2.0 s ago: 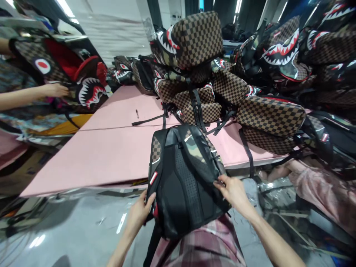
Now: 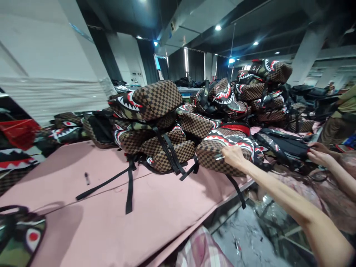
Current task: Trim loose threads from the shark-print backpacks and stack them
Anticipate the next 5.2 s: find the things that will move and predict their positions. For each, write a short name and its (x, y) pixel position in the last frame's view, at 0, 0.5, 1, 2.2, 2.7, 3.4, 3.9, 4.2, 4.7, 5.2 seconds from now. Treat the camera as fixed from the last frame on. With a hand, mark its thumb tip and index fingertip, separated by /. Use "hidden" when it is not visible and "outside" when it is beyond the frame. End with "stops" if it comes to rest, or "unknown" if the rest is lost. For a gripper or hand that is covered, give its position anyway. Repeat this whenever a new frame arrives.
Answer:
shark-print checkered backpack: (225, 151) (182, 249) outside (174, 266) (178, 257) (184, 239) (186, 236) stops
small black thread snips: (219, 157) outside hidden outside outside (213, 220) (206, 193) (200, 188) (199, 186) (207, 179)
right hand: (226, 155)/(224, 156) outside (222, 243)/(217, 233) outside outside (202, 206)/(191, 203) (206, 194)/(197, 190) (202, 188)/(196, 184) (201, 185)/(199, 186) (202, 182)/(201, 183)

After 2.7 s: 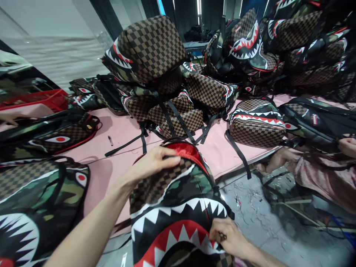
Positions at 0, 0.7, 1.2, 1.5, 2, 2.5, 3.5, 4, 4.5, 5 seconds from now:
shark-print checkered backpack: (177, 211) (185, 197) stops
small black thread snips: (221, 237) (213, 189) (209, 164) (204, 158) (204, 156) (212, 151) (208, 159) (218, 156) (211, 158) (210, 160)
left hand: (184, 157)/(180, 161) (192, 138)/(191, 142) (191, 139)/(191, 139) (188, 153)/(188, 152) (198, 158)/(197, 158) (200, 158)/(201, 160) (202, 159)/(202, 162) (204, 156)/(205, 160) (203, 155)/(206, 159) (192, 156)/(193, 160)
right hand: (216, 237)/(207, 242) (205, 174)/(194, 170) (210, 165)/(200, 160) (207, 159)/(200, 154) (206, 156)/(204, 156) (206, 153)/(206, 153) (206, 159)/(207, 158) (212, 158)/(215, 155) (213, 160)/(213, 159) (211, 160)/(211, 158)

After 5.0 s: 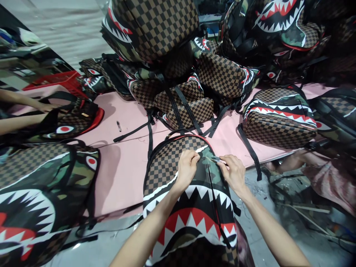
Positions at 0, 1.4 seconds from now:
small black thread snips: (218, 161) (211, 159)
right hand: (219, 162)/(219, 159) (211, 160)/(211, 159)

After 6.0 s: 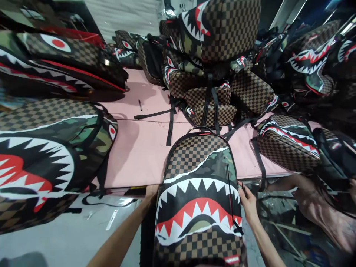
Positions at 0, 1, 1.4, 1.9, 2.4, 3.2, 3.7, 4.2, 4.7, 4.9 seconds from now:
shark-print checkered backpack: (199, 200) (206, 198) (207, 196) (204, 195) (202, 195) stops
small black thread snips: (244, 190) (237, 177) (234, 171) (239, 163) (230, 154) (232, 153) (235, 155) (237, 157) (228, 158) (229, 157)
small white-tipped touch-up pen: hidden hidden hidden (232, 162) (227, 151) (229, 151) (232, 152) (235, 154) hidden hidden
left hand: (168, 182)/(166, 179) (212, 197)/(211, 198) (211, 186)/(211, 184) (219, 185)/(218, 177) (220, 194)/(224, 191) (220, 194)/(225, 192) (220, 195)/(225, 192) (221, 196)/(227, 194) stops
right hand: (240, 189)/(238, 183) (233, 166)/(223, 155) (228, 171)/(221, 169) (230, 162)/(229, 164) (228, 155)/(225, 153) (230, 155)/(226, 152) (230, 156)/(224, 156) (237, 157)/(233, 157) (232, 160)/(225, 156) (235, 162)/(227, 160)

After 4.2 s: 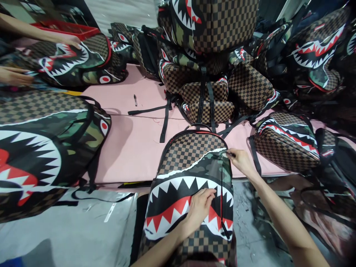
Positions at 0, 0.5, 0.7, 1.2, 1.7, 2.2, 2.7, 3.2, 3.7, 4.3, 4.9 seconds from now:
shark-print checkered backpack: (189, 196) (190, 196) (190, 196) (190, 199) (190, 198) (190, 199) (190, 199) (190, 200) (191, 201) (188, 205) (188, 205)
small black thread snips: (230, 154) (221, 155) (222, 155) (224, 155) hidden hidden hidden hidden (247, 158) (185, 214) (257, 197)
small white-tipped touch-up pen: (228, 151) hidden hidden hidden hidden (227, 153) (231, 156) (235, 159) (239, 162) (178, 211) hidden
left hand: (211, 195)/(217, 192) (211, 196)/(217, 193) (211, 196)/(217, 194) (211, 199)/(217, 196) (211, 201)/(217, 198) (211, 200)/(217, 197) (211, 200)/(217, 197) (211, 201)/(217, 198) (222, 169)/(223, 167) (172, 211)/(168, 213) (140, 178)/(141, 177)
right hand: (230, 155)/(226, 154) (224, 157)/(218, 153) (227, 160)/(220, 158) (226, 158)/(223, 152) (225, 161)/(222, 161) (225, 157)/(223, 157) (220, 154)/(219, 153) (225, 155)/(222, 155) (238, 160)/(237, 159) (181, 216)/(176, 210) (248, 195)/(245, 191)

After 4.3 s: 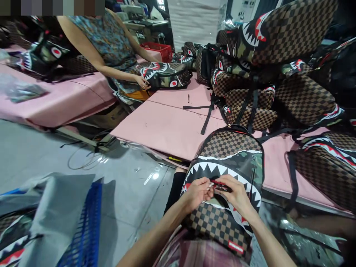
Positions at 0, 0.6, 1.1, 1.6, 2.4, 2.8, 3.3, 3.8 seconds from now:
small black thread snips: (221, 188) (292, 207) (258, 232) (261, 157) (274, 178) (278, 158) (288, 151) (261, 239)
left hand: (211, 183)/(207, 184) (183, 157)/(184, 156) (206, 202)/(211, 194) (236, 264)/(247, 248) (207, 141)/(207, 143) (218, 133)/(218, 131) (225, 132)/(226, 127) (183, 201)/(192, 200)
right hand: (218, 189)/(215, 183) (280, 201)/(277, 198) (249, 230)/(249, 213) (260, 159)/(256, 160) (266, 173)/(262, 174) (269, 155)/(270, 162) (274, 151)/(272, 151) (254, 237)/(249, 244)

